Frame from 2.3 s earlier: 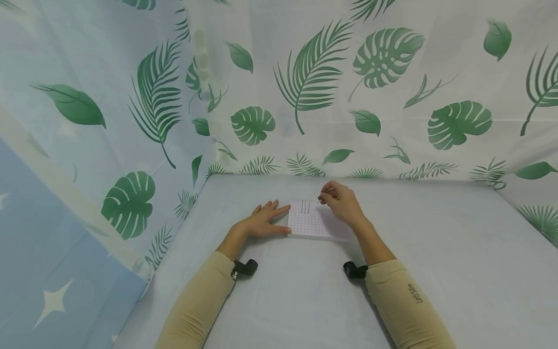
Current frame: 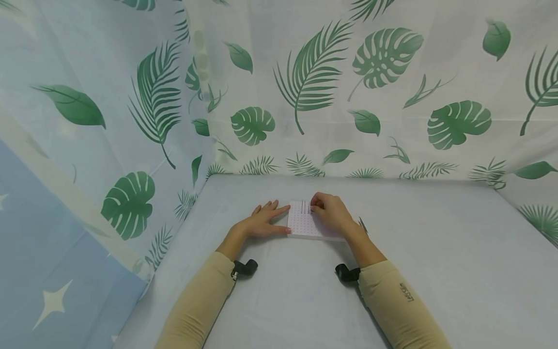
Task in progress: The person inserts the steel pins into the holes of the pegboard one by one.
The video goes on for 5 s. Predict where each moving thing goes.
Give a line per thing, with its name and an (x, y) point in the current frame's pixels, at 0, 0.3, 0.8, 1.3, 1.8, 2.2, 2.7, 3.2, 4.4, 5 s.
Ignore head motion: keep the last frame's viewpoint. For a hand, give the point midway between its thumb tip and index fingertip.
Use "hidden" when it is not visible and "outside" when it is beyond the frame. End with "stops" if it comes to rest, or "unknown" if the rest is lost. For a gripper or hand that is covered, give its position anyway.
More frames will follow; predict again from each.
right hand: (320, 207) (320, 207) (320, 207) (325, 203) (339, 195) (350, 194) (359, 201) (369, 213) (372, 219) (373, 219)

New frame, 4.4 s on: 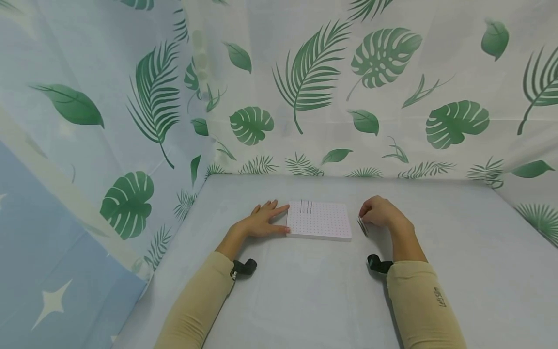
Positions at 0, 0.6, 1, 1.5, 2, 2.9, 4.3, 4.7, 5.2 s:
thin steel pin: hidden hidden (364, 221) (366, 222) (364, 218) (352, 196) (319, 193) (314, 200) (316, 203)
right hand: (371, 218) (372, 219) (373, 219) (375, 220) (375, 219) (360, 194) (330, 190) (323, 195) (325, 198)

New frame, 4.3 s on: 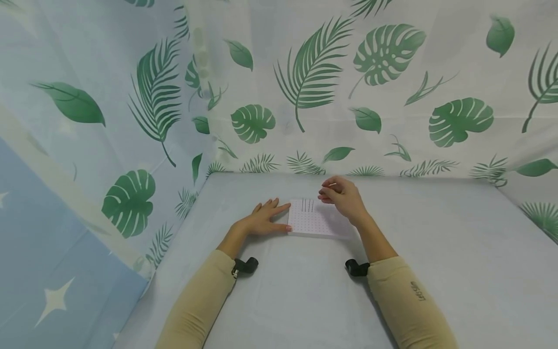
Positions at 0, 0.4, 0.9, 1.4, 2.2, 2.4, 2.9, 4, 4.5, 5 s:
thin steel pin: (321, 192) (315, 199) (317, 202) stops
right hand: (332, 188) (325, 194) (327, 196) (324, 201) (324, 203) (324, 204) (324, 205) (345, 195) (355, 194) (366, 207)

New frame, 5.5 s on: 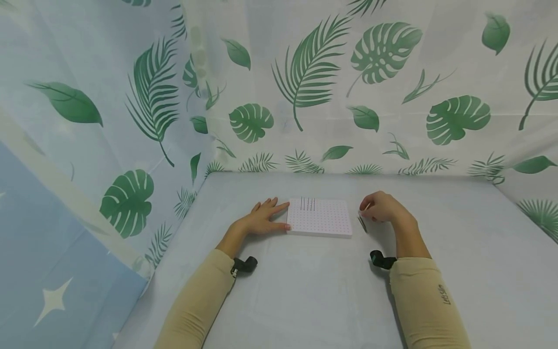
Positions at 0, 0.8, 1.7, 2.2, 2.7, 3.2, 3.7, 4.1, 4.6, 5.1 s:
thin steel pin: hidden (364, 220) (362, 215) (360, 203) (353, 193) (337, 188) (330, 190) (325, 194) (318, 203) (318, 205)
right hand: (370, 213) (372, 217) (373, 216) (368, 203) (361, 190) (346, 185) (339, 186) (335, 189) (328, 200) (327, 202)

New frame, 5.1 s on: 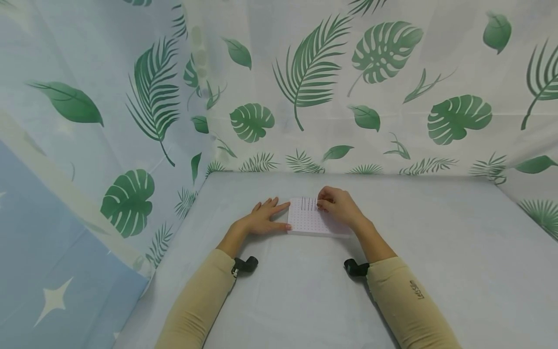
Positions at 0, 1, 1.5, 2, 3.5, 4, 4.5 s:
right hand: (327, 202) (328, 204) (326, 204) (327, 205) (356, 194) (367, 209) (372, 219)

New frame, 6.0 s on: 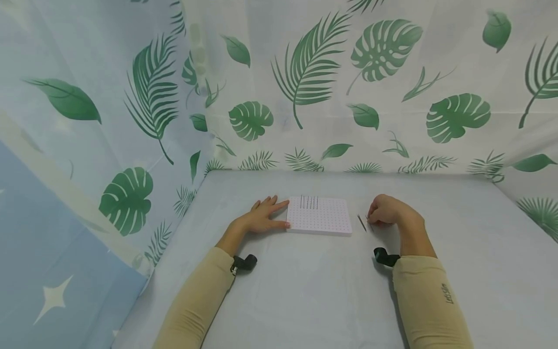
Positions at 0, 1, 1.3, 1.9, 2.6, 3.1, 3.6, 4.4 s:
thin steel pin: (369, 221) (368, 212) (365, 197) (350, 195) (339, 188) (326, 195) (321, 201) (321, 203)
right hand: (377, 221) (377, 211) (374, 197) (359, 192) (349, 184) (336, 190) (331, 197) (331, 200)

